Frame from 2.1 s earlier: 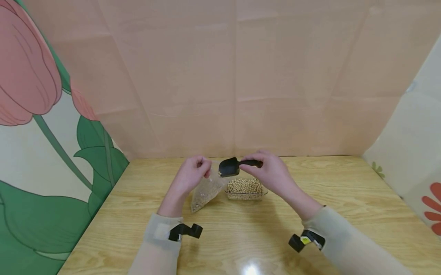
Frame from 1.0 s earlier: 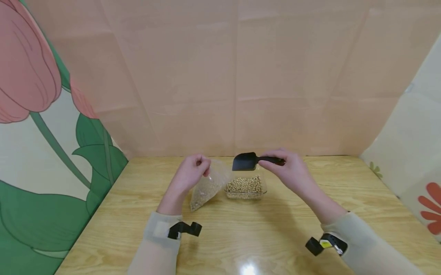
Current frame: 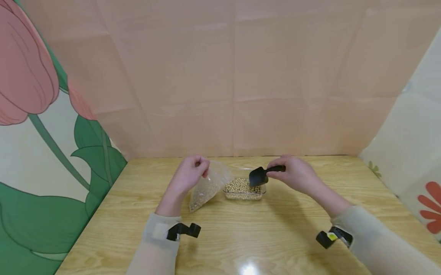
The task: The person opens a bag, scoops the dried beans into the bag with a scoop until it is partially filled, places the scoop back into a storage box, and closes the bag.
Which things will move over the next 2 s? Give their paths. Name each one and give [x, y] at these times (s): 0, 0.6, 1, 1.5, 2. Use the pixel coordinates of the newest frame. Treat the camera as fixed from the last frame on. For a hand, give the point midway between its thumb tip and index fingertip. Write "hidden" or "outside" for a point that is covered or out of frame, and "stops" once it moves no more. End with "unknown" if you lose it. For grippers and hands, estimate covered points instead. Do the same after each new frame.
black scoop: [264, 174] [259, 181] [257, 182] [251, 183] [245, 183]
right hand: [275, 173] [269, 178] [267, 181] [262, 183] [257, 184]

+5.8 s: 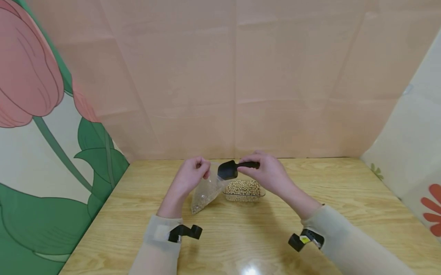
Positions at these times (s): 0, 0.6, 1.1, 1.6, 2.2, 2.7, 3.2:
black scoop: [235, 168] [241, 166] [261, 164] [265, 171] [260, 177] [259, 178] [255, 179]
right hand: [247, 167] [255, 166] [276, 164] [279, 171] [272, 175] [269, 177] [266, 177]

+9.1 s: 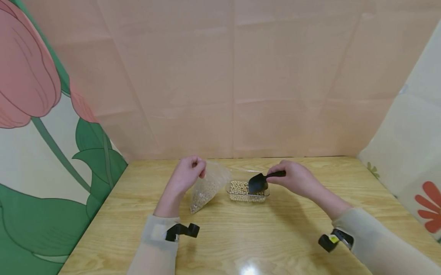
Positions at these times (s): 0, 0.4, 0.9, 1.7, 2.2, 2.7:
black scoop: [263, 180] [262, 183] [260, 185] [250, 186] stops
right hand: [275, 179] [273, 181] [271, 183] [262, 186] stops

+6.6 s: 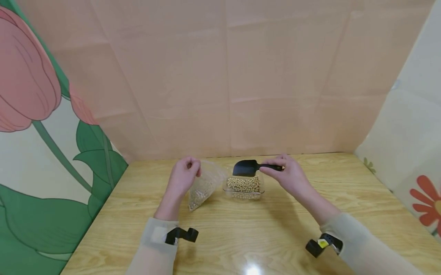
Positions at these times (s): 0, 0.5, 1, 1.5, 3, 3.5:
black scoop: [254, 167] [256, 178] [256, 184] stops
right hand: [269, 167] [270, 177] [269, 183] [270, 184] [221, 176] [220, 176]

